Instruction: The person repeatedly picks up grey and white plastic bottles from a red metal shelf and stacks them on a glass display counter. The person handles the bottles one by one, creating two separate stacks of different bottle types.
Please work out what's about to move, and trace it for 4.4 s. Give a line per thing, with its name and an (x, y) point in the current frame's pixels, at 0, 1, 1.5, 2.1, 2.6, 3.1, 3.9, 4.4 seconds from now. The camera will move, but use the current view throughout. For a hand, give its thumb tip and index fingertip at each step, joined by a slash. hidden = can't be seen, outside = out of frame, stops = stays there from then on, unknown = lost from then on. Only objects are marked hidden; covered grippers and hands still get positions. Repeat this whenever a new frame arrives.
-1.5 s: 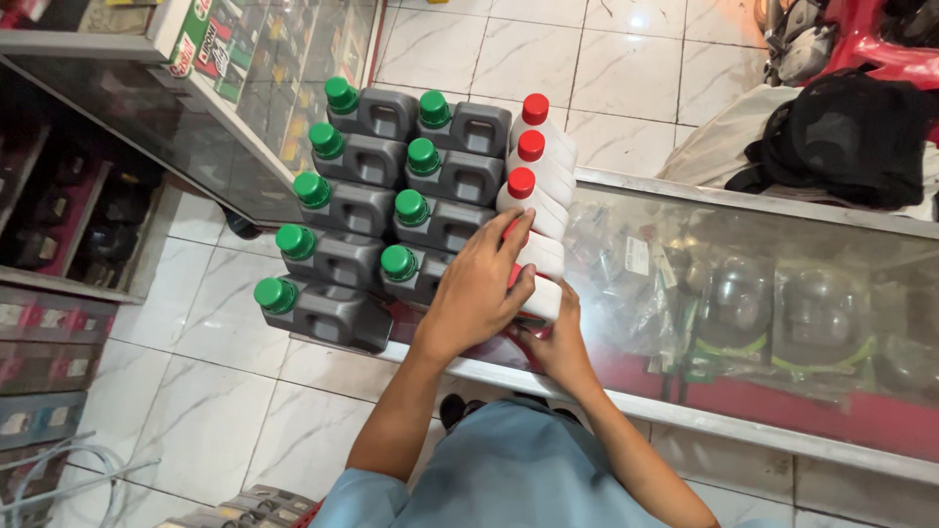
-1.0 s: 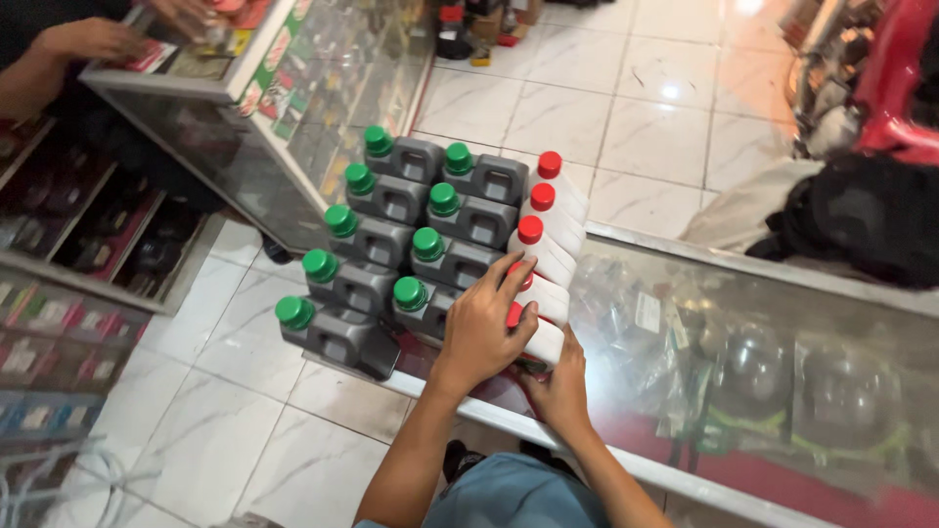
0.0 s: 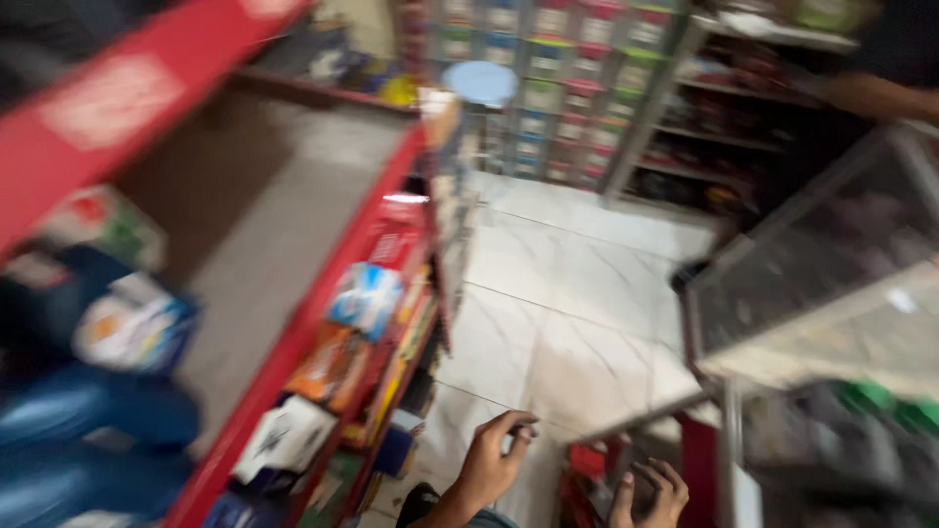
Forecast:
white coolant bottle with red cap: (106, 229) (3, 186) outside (4, 182) (202, 208) (363, 259) (626, 494) outside
left hand: (528, 426)/(533, 418) (46, 266)/outside outside outside (179, 250)/(137, 225) (348, 275)/(332, 251) (628, 505)/(631, 460) outside
right hand: (630, 470)/(640, 463) (2, 210)/outside outside outside (164, 175)/(159, 149) (381, 291)/(396, 268) (594, 515)/(648, 512) outside

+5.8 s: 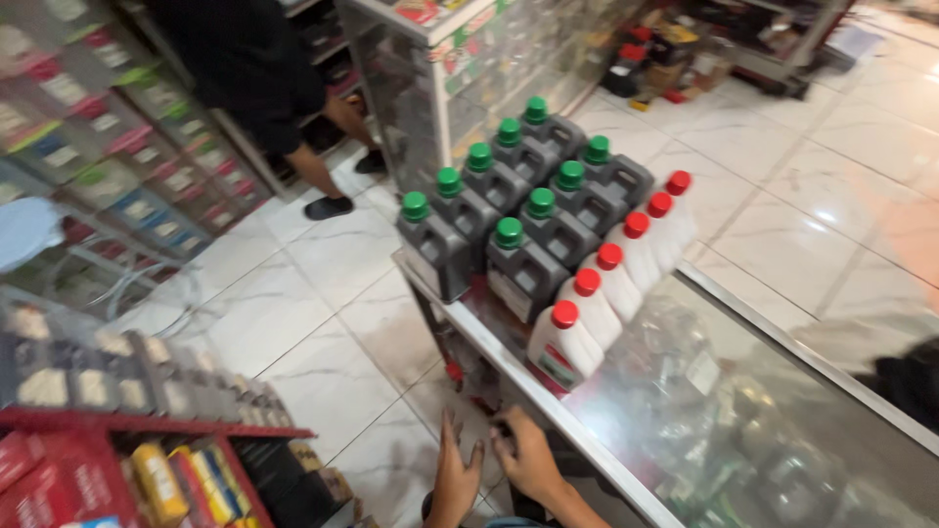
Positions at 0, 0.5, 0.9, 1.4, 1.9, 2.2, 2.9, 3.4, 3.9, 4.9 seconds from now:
white coolant bottle with red cap: hidden hidden hidden hidden hidden outside outside outside (150, 472) (481, 279)
left hand: (482, 443)/(443, 404) (356, 498)/(293, 515) outside outside outside outside outside outside outside/(179, 484) (493, 299)/(472, 285)
right hand: (494, 435)/(498, 424) (323, 507)/(309, 491) outside outside outside outside outside outside (55, 438)/(40, 464) (489, 300)/(494, 255)

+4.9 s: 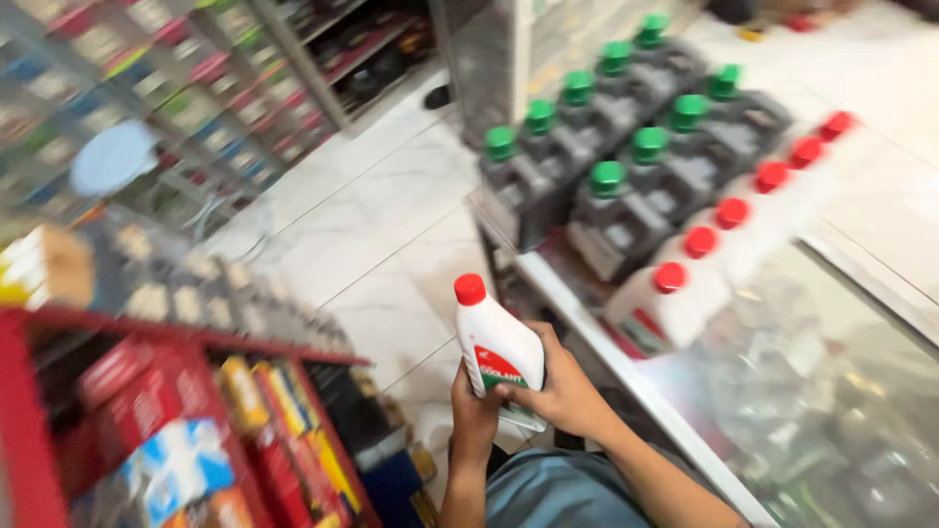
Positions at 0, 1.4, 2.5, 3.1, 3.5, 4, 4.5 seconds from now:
white coolant bottle with red cap: (499, 346) (729, 436) (692, 363) (666, 344) (666, 344) hidden hidden
left hand: (509, 378)/(492, 343) (696, 442)/(666, 358) (653, 355)/(665, 304) (632, 362)/(624, 287) (479, 392)/(453, 361) outside outside
right hand: (501, 388)/(515, 326) (725, 462)/(774, 438) (672, 386)/(753, 377) (631, 387)/(716, 389) (495, 387)/(497, 375) (241, 505)/(239, 504) outside

